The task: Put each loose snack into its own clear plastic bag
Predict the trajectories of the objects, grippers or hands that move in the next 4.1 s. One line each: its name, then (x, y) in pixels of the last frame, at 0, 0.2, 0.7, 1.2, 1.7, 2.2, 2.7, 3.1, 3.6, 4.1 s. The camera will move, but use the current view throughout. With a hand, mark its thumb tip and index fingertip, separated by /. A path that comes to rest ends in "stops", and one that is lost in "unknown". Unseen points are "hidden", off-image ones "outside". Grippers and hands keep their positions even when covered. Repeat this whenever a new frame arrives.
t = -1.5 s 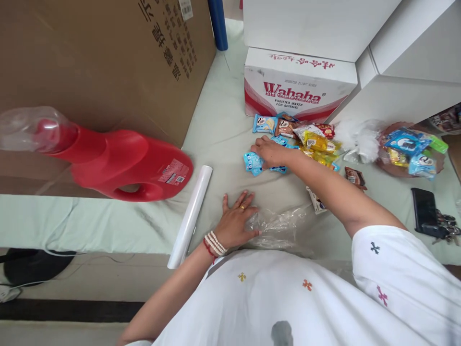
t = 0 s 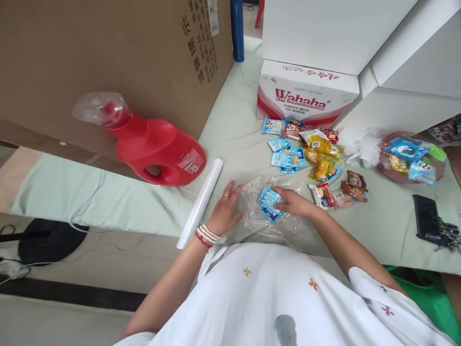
light blue snack packets: (271, 203) (270, 204) (278, 198) (281, 200) (275, 204) (261, 205) (263, 202) (263, 202) (262, 202) (267, 197)
clear plastic bag: (270, 211) (271, 210) (263, 208) (271, 204) (267, 204) (263, 204) (263, 206) (265, 194) (264, 200) (271, 198)
left hand: (245, 213)/(242, 187) (250, 207)/(242, 195) (226, 219)/(226, 211) (248, 212)/(250, 193) (250, 225)/(245, 192) (245, 216)/(239, 191) (233, 226)/(242, 214) (238, 190)/(234, 187) (243, 191)/(242, 190) (256, 198)/(261, 196)
right hand: (274, 207)/(267, 194) (275, 208)/(268, 195) (281, 201)/(276, 193) (286, 203)/(280, 194) (282, 207)/(272, 196) (270, 203)/(266, 193) (284, 212)/(281, 215) (285, 185)/(284, 182) (265, 191)/(259, 193) (266, 214)/(255, 211)

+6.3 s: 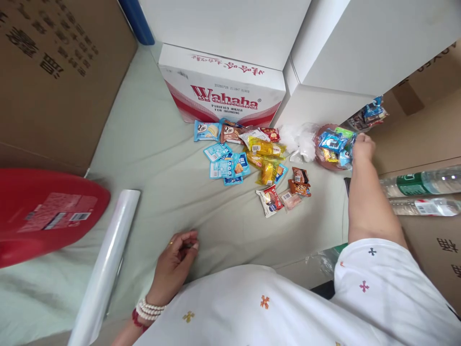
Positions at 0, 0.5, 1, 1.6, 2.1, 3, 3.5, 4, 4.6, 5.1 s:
light blue snack packets: (336, 164) (347, 156) stops
clear plastic bag: (336, 164) (347, 156) stops
clear plastic bag: hidden hidden (303, 149) (307, 152) (284, 171) (213, 221) (204, 224) (221, 242) (217, 232) (207, 230)
left hand: (199, 243)/(199, 235) (193, 247)/(197, 242) (189, 252)/(194, 248) (193, 241)/(197, 238) (207, 225)/(217, 225) (162, 248)/(163, 257) (146, 247)/(171, 233) (167, 246)/(172, 252) (199, 223)/(193, 227) (180, 219)/(183, 227)

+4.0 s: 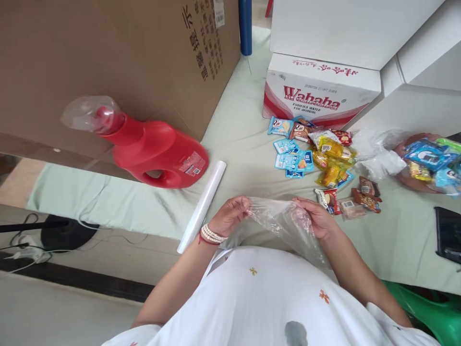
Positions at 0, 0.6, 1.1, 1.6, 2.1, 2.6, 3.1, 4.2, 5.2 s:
clear plastic bag: (282, 219) (275, 212) (267, 207) (270, 201) (266, 206) (281, 216) (281, 216) (281, 216) (272, 214)
light blue snack packets: (286, 161) (286, 161) (286, 161) (286, 161) (286, 161) (286, 161) (283, 159) (295, 159) (276, 209)
left hand: (251, 204)/(248, 212) (265, 199)/(257, 201) (252, 191)/(251, 198) (240, 201)/(237, 204) (258, 222)/(259, 207) (265, 220)/(273, 204) (267, 223)/(272, 206) (269, 224)/(271, 206) (240, 236)/(247, 234)
right hand: (294, 204)/(296, 208) (282, 201)/(282, 202) (288, 201)/(289, 198) (304, 195)/(306, 195) (309, 186)/(303, 174) (322, 222)/(312, 225) (286, 162)/(289, 156) (297, 161)/(300, 155) (299, 241)/(294, 240)

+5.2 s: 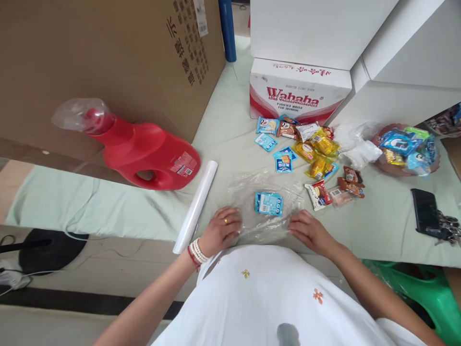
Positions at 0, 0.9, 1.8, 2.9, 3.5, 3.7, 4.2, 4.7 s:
clear plastic bag: (265, 209) (261, 200) (273, 200) (334, 192) (392, 155) (408, 145) (417, 142) (417, 142)
light blue snack packets: (269, 203) (260, 200) (273, 199) (334, 192) (392, 155) (408, 145) (417, 142) (417, 142)
clear plastic bag: hidden hidden hidden hidden hidden hidden (355, 156) (337, 159)
left hand: (236, 232)/(242, 230) (240, 196)/(240, 190) (264, 202)/(262, 189) (279, 212)/(279, 198) (254, 216)/(251, 213) (253, 217)/(252, 216) (242, 215)/(241, 217) (288, 192)/(288, 193)
right hand: (292, 230)/(288, 231) (268, 203)/(257, 203) (286, 200)/(286, 200) (346, 194)/(348, 185) unknown

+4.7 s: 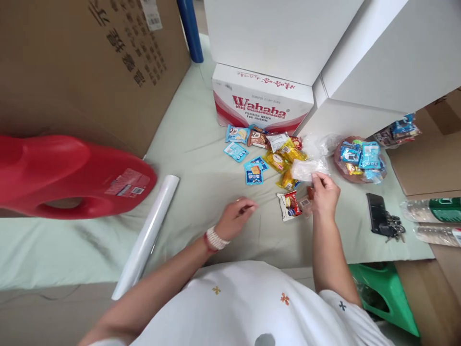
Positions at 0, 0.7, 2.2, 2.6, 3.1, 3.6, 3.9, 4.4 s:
clear plastic bag: (304, 171) (266, 176) (265, 210) (265, 210) (265, 210) (263, 199) (249, 204) (232, 211)
crumpled clear plastic bag: hidden (327, 177) (327, 239) (344, 223) (333, 150) hidden hidden hidden
left hand: (256, 208)/(257, 208) (264, 179)/(259, 185) (229, 217)/(226, 228) (259, 237)/(256, 224) (250, 226)/(253, 225) (272, 216)/(271, 220) (254, 220)/(253, 227) (226, 213)/(227, 219)
right hand: (312, 173)/(313, 174) (324, 190)/(326, 193) (275, 215)/(278, 210) (343, 222)/(340, 214) (322, 157)/(327, 153) (307, 219)/(305, 223) (260, 215)/(259, 219) (246, 217)/(250, 223)

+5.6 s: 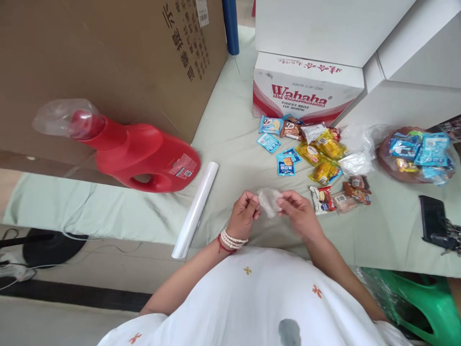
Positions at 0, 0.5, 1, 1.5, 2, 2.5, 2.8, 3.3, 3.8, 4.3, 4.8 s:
clear plastic bag: (269, 201) (281, 198) (272, 202) (285, 206) (279, 201) (277, 199) (279, 210) (294, 217) (300, 220) (286, 216) (270, 203)
left hand: (258, 196)/(254, 205) (261, 201)/(257, 209) (251, 202)/(253, 212) (271, 194)/(265, 199) (267, 196)/(261, 202) (276, 209)/(268, 211) (257, 203)/(251, 207) (264, 208)/(262, 199) (282, 204)/(276, 211) (273, 206)/(266, 217) (248, 189)/(253, 187)
right hand: (277, 202)/(278, 201) (273, 212)/(275, 207) (293, 213)/(293, 214) (307, 225)/(307, 227) (280, 216)/(277, 216) (277, 213)/(274, 213) (306, 209)/(304, 207) (326, 212)/(324, 210) (325, 227)/(322, 222) (293, 217)/(291, 217) (315, 204)/(313, 210)

